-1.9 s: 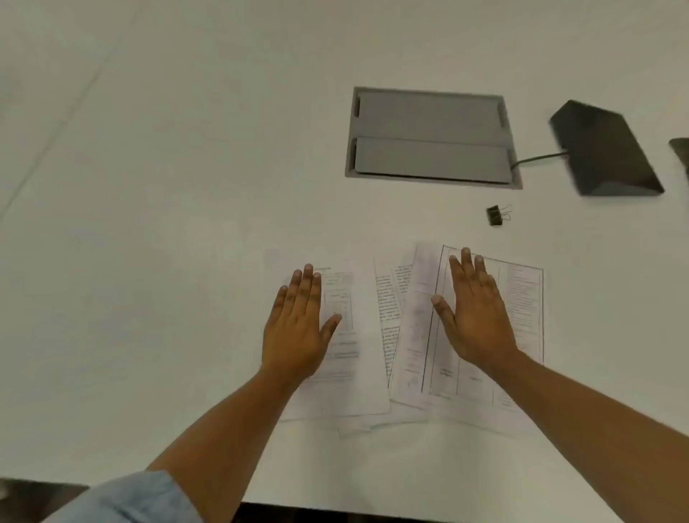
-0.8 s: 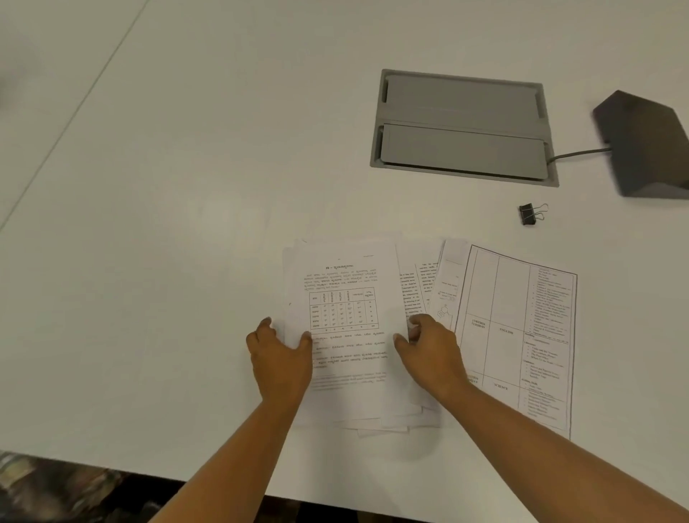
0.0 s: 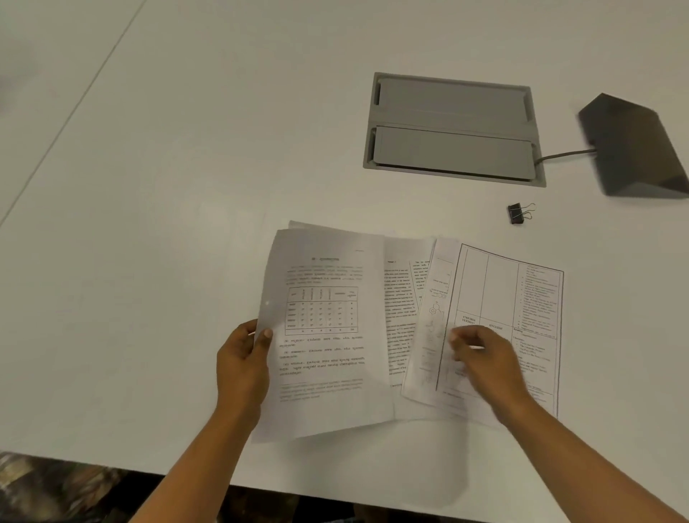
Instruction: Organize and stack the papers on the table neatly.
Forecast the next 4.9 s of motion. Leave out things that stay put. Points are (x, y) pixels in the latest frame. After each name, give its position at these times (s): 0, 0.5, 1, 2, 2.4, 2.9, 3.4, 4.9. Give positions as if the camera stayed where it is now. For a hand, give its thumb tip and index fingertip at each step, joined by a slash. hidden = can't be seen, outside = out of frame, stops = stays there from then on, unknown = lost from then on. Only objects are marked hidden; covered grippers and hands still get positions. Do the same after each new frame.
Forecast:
printed sheets with text and small table: (323, 332) (279, 314) (315, 314) hidden hidden hidden hidden hidden
bordered timetable sheet: (501, 327) (500, 330) (517, 328) (404, 322) (403, 321) (365, 321) (358, 321) (354, 316)
chemistry diagram sheets: (431, 321) (431, 321) (431, 321) (431, 321) (431, 321) (487, 330) (487, 332) (593, 284)
left hand: (266, 329)/(270, 320) (217, 314)/(220, 306) (252, 309)/(255, 305) (329, 313)/(337, 302) (331, 311)/(319, 299) (298, 317)/(304, 307) (295, 322)/(298, 310) (294, 311)/(300, 302)
right hand: (451, 335)/(449, 333) (509, 371)/(565, 368) (536, 365)/(544, 359) (451, 350)/(448, 328) (462, 346)/(456, 324) (501, 360)/(549, 371) (498, 368)/(524, 371) (613, 340)/(601, 327)

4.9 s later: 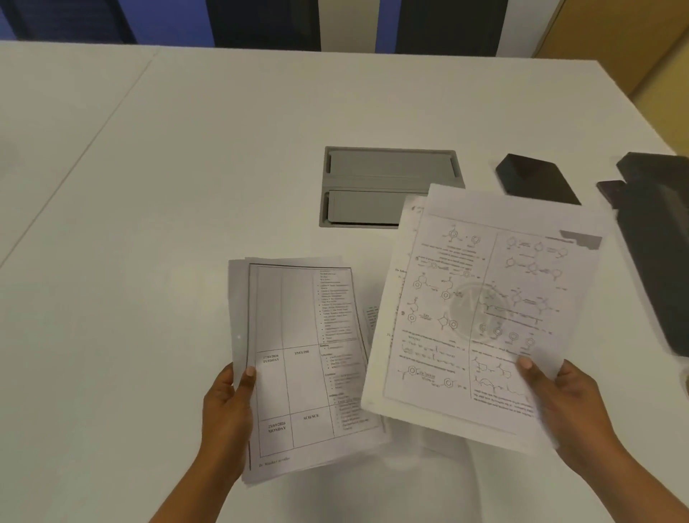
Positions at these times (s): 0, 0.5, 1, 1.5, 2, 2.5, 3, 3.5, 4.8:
chemistry diagram sheets: (484, 315) (379, 352) (382, 357) (429, 352) (432, 356) (427, 354) (424, 349) (418, 351) hidden
sheets with small handwritten table: hidden (268, 330) (268, 330) (289, 366) (296, 368) (276, 370) (296, 359) (242, 348) (357, 366)
left hand: (252, 363)/(259, 354) (311, 360)/(318, 350) (319, 351)/(324, 340) (309, 382)/(256, 382) (288, 385)/(279, 386) (286, 382)/(260, 378) (275, 375)/(269, 406) (190, 376)/(195, 369) (306, 358)/(307, 345)
right hand: (520, 359)/(513, 349) (435, 368)/(439, 346) (432, 368)/(425, 356) (471, 376)/(468, 366) (476, 378)/(472, 372) (471, 378)/(467, 371) (467, 369)/(465, 366) (462, 373)/(459, 366) (438, 346)/(410, 359)

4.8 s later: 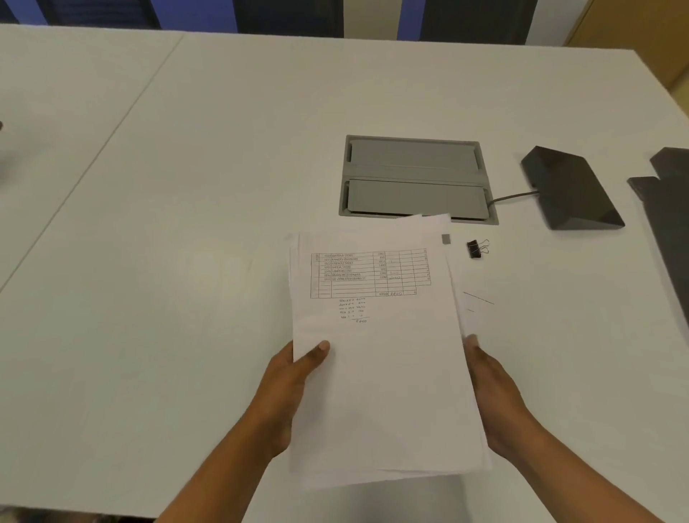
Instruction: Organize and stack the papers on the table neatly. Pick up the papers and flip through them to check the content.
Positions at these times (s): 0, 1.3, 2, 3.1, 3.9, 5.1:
sheets with small handwritten table: (382, 350) (405, 310) (400, 298) (396, 336) (312, 360) (308, 370)
question paper sheets: (477, 307) (477, 307) (477, 307) (477, 307) (445, 344) (418, 354)
left hand: (329, 342)/(329, 330) (368, 315)/(364, 289) (355, 318)/(360, 306) (361, 316)/(355, 299) (277, 358)/(282, 353) (271, 369)/(273, 363)
right hand: (461, 336)/(432, 347) (420, 330)/(429, 303) (423, 329)/(416, 319) (443, 334)/(435, 341) (450, 389)/(505, 388) (446, 390)/(464, 385)

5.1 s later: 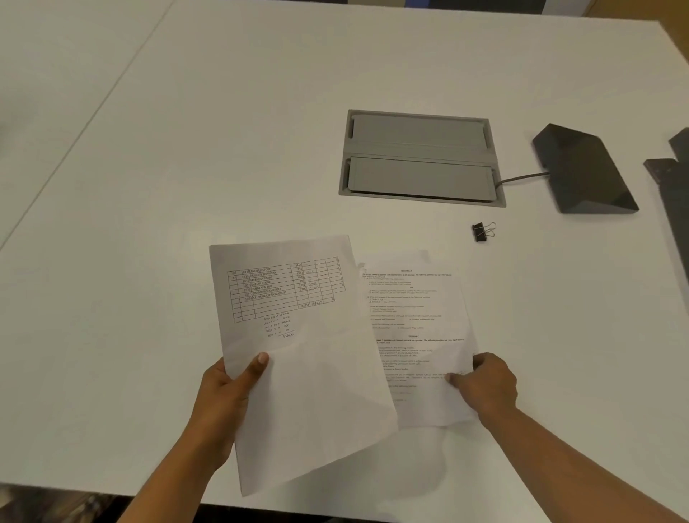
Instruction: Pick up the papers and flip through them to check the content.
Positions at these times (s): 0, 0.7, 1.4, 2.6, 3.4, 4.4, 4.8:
sheets with small handwritten table: (304, 354) (284, 346) (289, 293) hidden hidden hidden hidden
question paper sheets: (418, 340) (484, 298) (399, 321) (426, 318) (472, 342) (485, 329) (498, 343)
grey two-column text sheets: hidden (370, 326) hidden hidden (358, 330) (343, 308) (308, 271)
left hand: (264, 352)/(267, 346) (252, 342)/(253, 336) (297, 308)/(318, 303) (376, 313)/(378, 301) (370, 374)/(323, 357) (305, 343)/(307, 337) (266, 323)/(264, 312)
right hand: (445, 376)/(464, 371) (510, 355)/(515, 332) (442, 368)/(436, 338) (454, 341)/(450, 320) (512, 376)/(503, 361) (524, 369)/(513, 353) (532, 374)/(524, 360)

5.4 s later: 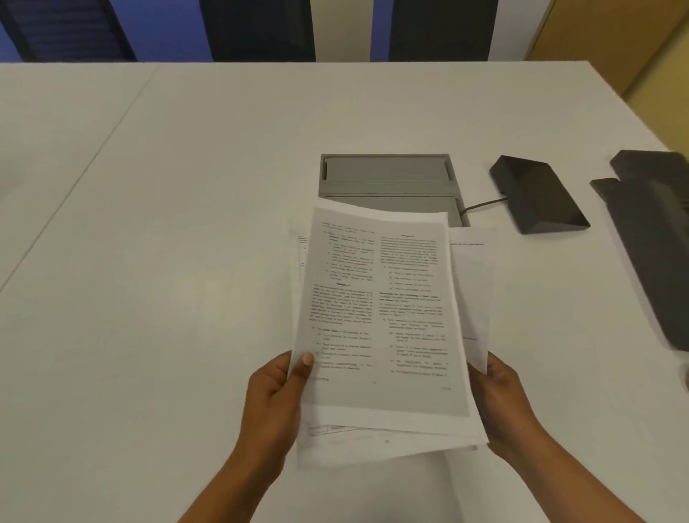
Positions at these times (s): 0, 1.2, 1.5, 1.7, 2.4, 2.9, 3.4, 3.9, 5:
grey two-column text sheets: (382, 324) (416, 306) (400, 332) (409, 333) (426, 370) (471, 379) (487, 375) (489, 369) (499, 370)
sheets with long list table: (362, 396) (362, 396) (362, 396) (362, 396) (362, 396) (357, 368) (371, 369) (367, 366) (372, 355)
left hand: (309, 354)/(328, 353) (361, 325)/(350, 296) (365, 333)/(354, 303) (359, 330)/(358, 308) (357, 337)/(365, 342) (368, 409)/(328, 392) (344, 388)/(347, 394) (336, 388)/(314, 384) (343, 376)/(320, 370)
right hand: (451, 358)/(444, 350) (428, 338)/(432, 308) (420, 348)/(430, 308) (424, 350)/(431, 313) (470, 390)/(459, 382) (508, 411)/(499, 393) (518, 407)/(515, 396) (520, 403)/(516, 391) (529, 406)/(525, 390)

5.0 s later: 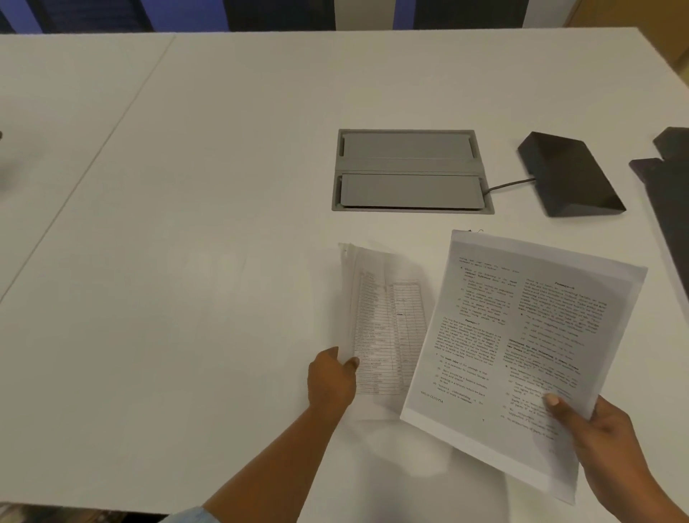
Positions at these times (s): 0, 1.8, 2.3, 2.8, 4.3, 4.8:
sheets with long list table: (385, 334) (428, 346) (431, 350) (416, 371) (424, 302) (431, 276)
left hand: (354, 355)/(332, 348) (359, 350)/(350, 332) (343, 321)/(339, 317) (363, 356)/(368, 342) (395, 277)/(390, 259) (385, 289)/(383, 263)

